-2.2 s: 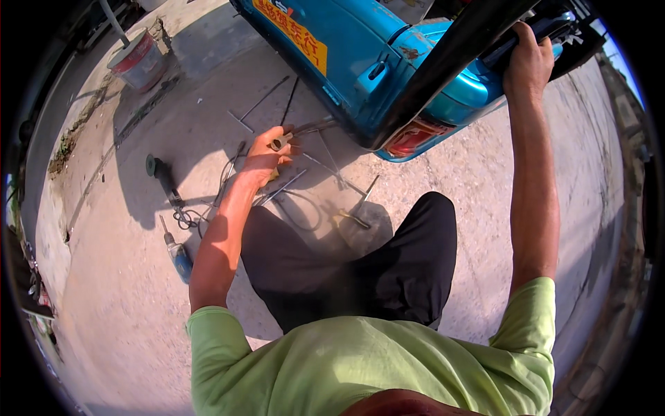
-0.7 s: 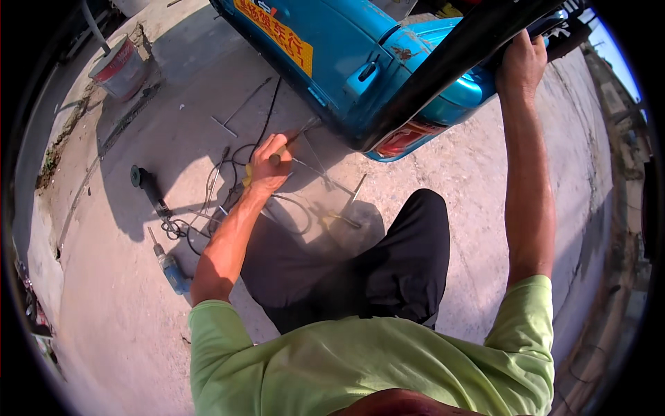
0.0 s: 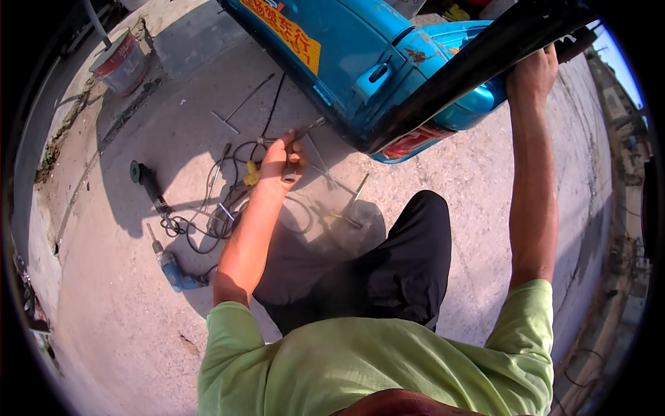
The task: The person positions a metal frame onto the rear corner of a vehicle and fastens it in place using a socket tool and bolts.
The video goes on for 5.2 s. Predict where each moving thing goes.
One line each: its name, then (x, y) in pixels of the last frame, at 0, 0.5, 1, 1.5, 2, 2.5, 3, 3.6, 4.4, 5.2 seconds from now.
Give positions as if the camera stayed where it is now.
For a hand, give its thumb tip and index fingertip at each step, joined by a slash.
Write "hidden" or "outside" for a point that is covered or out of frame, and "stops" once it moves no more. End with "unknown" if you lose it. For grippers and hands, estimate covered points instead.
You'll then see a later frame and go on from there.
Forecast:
three-way metal socket wrench: (290, 152) (290, 138) (284, 135) (287, 146) (283, 136) (291, 137) (283, 137) (286, 139) (282, 145) (278, 142)
left hand: (290, 131)/(294, 137) (306, 138)/(316, 124) (306, 136)/(311, 126) (304, 142)/(307, 123) (299, 125)/(307, 128) (304, 136)/(312, 123) (301, 136)/(306, 131) (302, 133)/(308, 128) (291, 143)/(272, 137) (294, 139)/(291, 130)
right hand: (527, 32)/(521, 26) (541, 36)/(533, 29) (533, 32)/(524, 28) (529, 27)/(523, 24) (533, 34)/(526, 29) (538, 31)/(530, 26) (533, 36)/(527, 29) (541, 34)/(526, 25) (532, 31)/(525, 25) (544, 56)/(537, 35)

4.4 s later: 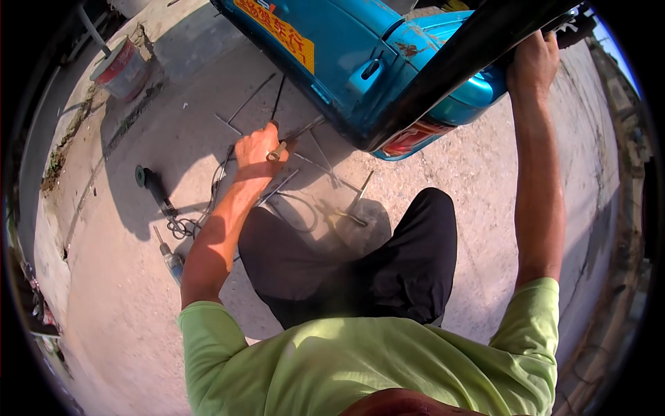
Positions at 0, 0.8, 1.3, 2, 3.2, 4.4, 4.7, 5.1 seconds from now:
three-way metal socket wrench: (283, 146) (278, 142) (260, 148) (254, 146) (291, 141) (277, 137) (297, 129) (281, 145)
left hand: (291, 143)/(272, 138) (294, 139)/(291, 130) (285, 141)/(285, 137) (289, 141)/(280, 146) (296, 140)/(299, 127) (296, 125)/(306, 133) (294, 141)/(304, 123) (296, 142)/(293, 134)
right hand: (530, 18)/(523, 13) (544, 43)/(535, 22) (346, 139)/(335, 143) (364, 103)/(347, 94) (355, 99)/(333, 83) (349, 99)/(334, 86) (358, 95)/(337, 82) (350, 101)/(334, 87)

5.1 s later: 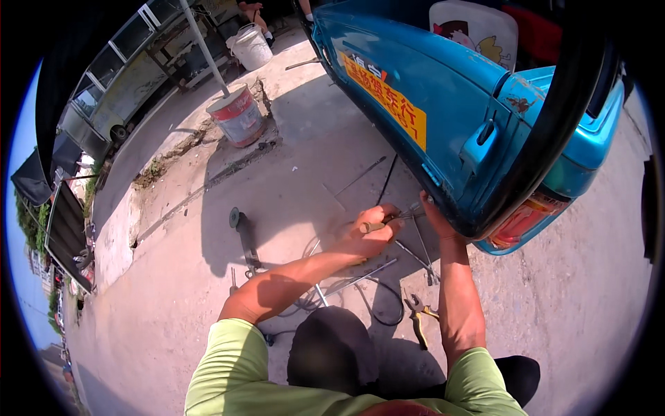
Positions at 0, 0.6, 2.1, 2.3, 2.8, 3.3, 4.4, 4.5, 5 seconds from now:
left hand: (401, 221)/(399, 214) (405, 209)/(414, 217) (397, 207)/(410, 219) (407, 209)/(421, 220) (393, 204)/(405, 214) (396, 205)/(409, 217) (404, 205)/(410, 214) (407, 209)/(409, 212) (404, 226)/(405, 215)
right hand: (458, 187)/(444, 171) (466, 188)/(451, 172) (458, 190)/(443, 171) (475, 195)/(459, 175) (468, 208)/(454, 183) (429, 194)/(435, 172) (463, 187)/(446, 171) stops

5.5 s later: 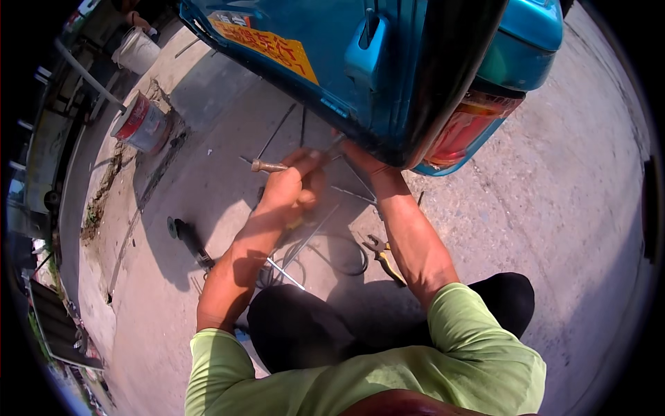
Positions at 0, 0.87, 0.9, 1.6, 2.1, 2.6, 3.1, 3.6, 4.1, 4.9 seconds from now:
three-way metal socket wrench: (296, 170) (310, 160) (311, 163) (286, 245) (305, 251) (346, 250) (345, 229) stops
yellow-handled pliers: (383, 256) (383, 256) (383, 256) (383, 256) (389, 254) (394, 216) (386, 224) (399, 188) (373, 167) hidden
left hand: (311, 152)/(325, 162) (329, 172)/(324, 164) (324, 172)/(319, 163) (295, 245)/(296, 244) (313, 254)/(314, 253) (343, 267)/(344, 249) (335, 133)/(350, 121) (336, 124)/(362, 109) (339, 121)/(361, 105) (378, 157)/(368, 133)
right hand: (384, 112)/(360, 101) (370, 109)/(359, 96) (376, 109)/(359, 96) (380, 193)/(381, 193) (408, 250)/(407, 243) (404, 225)/(405, 211) (402, 229)/(395, 210) (411, 213)/(398, 190) (381, 181)/(375, 165) (373, 168)/(370, 151)

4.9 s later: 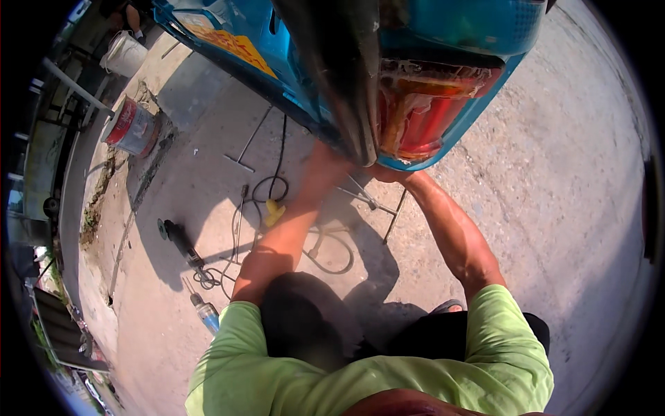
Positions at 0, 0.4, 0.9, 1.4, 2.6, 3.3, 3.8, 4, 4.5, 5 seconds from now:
three-way metal socket wrench: (324, 230) (324, 230) (324, 230) (313, 234) (252, 174) (268, 173) (272, 171) (274, 160) (254, 170) (263, 171)
yellow-handled pliers: hidden hidden (376, 178) (333, 168) (321, 163) (336, 161) (336, 163) (346, 162) (341, 161) (346, 157)
left hand: (361, 148)/(350, 123) (373, 139)/(360, 120) (373, 141)/(355, 111) (302, 247)/(300, 237) (273, 168)/(289, 163) (288, 154)/(309, 150) (293, 170)/(297, 146) (297, 159)/(302, 140) (280, 154)/(290, 148) (283, 152)/(304, 149)
right hand: (358, 160)/(353, 142) (362, 166)/(358, 144) (365, 167)/(361, 139) (370, 167)/(350, 135) (366, 165)/(351, 130) (367, 166)/(356, 134) (358, 168)/(348, 143) (364, 168)/(355, 142) stops

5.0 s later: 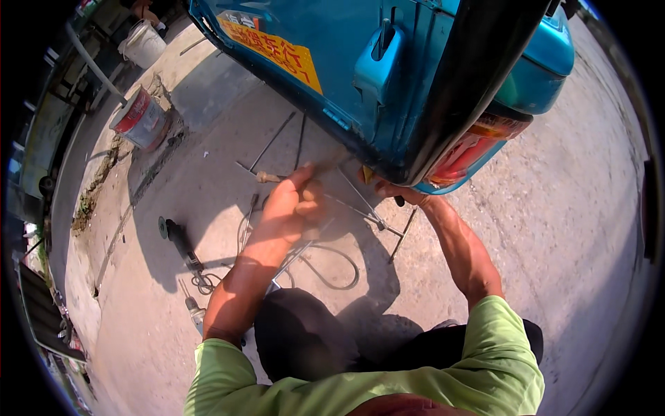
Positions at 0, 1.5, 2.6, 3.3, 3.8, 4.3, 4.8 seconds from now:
three-way metal socket wrench: (298, 183) (301, 181) (298, 178) (301, 183) (314, 179) (287, 185) (299, 184)
left hand: (307, 168)/(327, 167) (316, 163)/(333, 168) (314, 163)/(325, 166) (323, 168)/(328, 159) (327, 179)/(328, 159) (306, 175)/(310, 173) (311, 166)/(331, 170)

